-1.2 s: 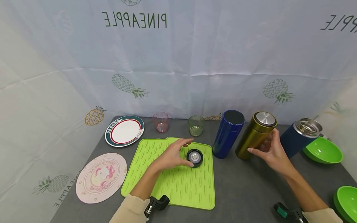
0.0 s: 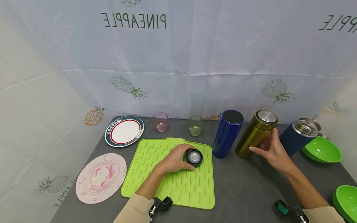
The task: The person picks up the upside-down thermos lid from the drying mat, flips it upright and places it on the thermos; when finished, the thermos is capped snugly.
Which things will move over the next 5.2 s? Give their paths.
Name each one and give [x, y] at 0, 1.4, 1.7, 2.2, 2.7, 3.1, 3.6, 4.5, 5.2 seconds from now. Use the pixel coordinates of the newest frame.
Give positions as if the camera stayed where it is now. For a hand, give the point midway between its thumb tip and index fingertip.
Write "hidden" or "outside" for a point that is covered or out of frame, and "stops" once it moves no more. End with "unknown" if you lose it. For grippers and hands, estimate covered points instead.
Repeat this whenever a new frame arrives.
navy thermos lid: [194, 158] [215, 149] [219, 153] [222, 152] [222, 150] [222, 149] [223, 149] [224, 151] [218, 156]
left hand: [196, 160] [217, 152] [221, 155] [222, 150] [220, 150] [221, 151] [222, 150] [225, 157] [220, 162]
right hand: [260, 137] [243, 154] [230, 159] [232, 160] [236, 159] [233, 153] [233, 153] [234, 159] [303, 143]

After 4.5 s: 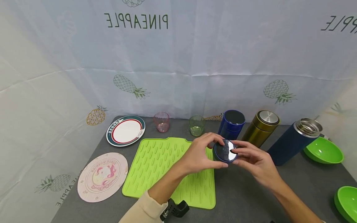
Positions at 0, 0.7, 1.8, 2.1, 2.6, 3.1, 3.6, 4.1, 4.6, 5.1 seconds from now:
navy thermos lid: [225, 151] [219, 156] [219, 156] [221, 154] [235, 149] [256, 152] [259, 151] [255, 153] stops
matte navy thermos body: [292, 142] [292, 142] [292, 142] [289, 147] [278, 159] [273, 166] [272, 166] [271, 166] [271, 168] [272, 169]
left hand: [226, 156] [221, 162] [220, 163] [222, 161] [237, 157] [257, 162] [258, 160] [263, 156] [260, 165] [265, 167]
right hand: [234, 159] [304, 143] [299, 142] [295, 147] [284, 159] [273, 165] [270, 164] [269, 165] stops

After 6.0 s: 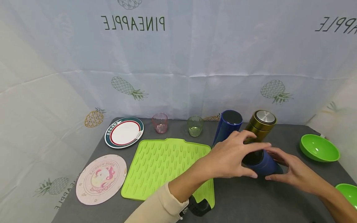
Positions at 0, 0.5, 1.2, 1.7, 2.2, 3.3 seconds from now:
navy thermos lid: [254, 157] [256, 155] [254, 157] [252, 158] [252, 157] [281, 146]
matte navy thermos body: [269, 167] [271, 165] [269, 166] [270, 169] [269, 168] [278, 162]
left hand: [265, 162] [268, 160] [262, 165] [258, 171] [260, 169] [245, 166]
right hand: [266, 165] [266, 165] [265, 166] [265, 167] [264, 166] [282, 157]

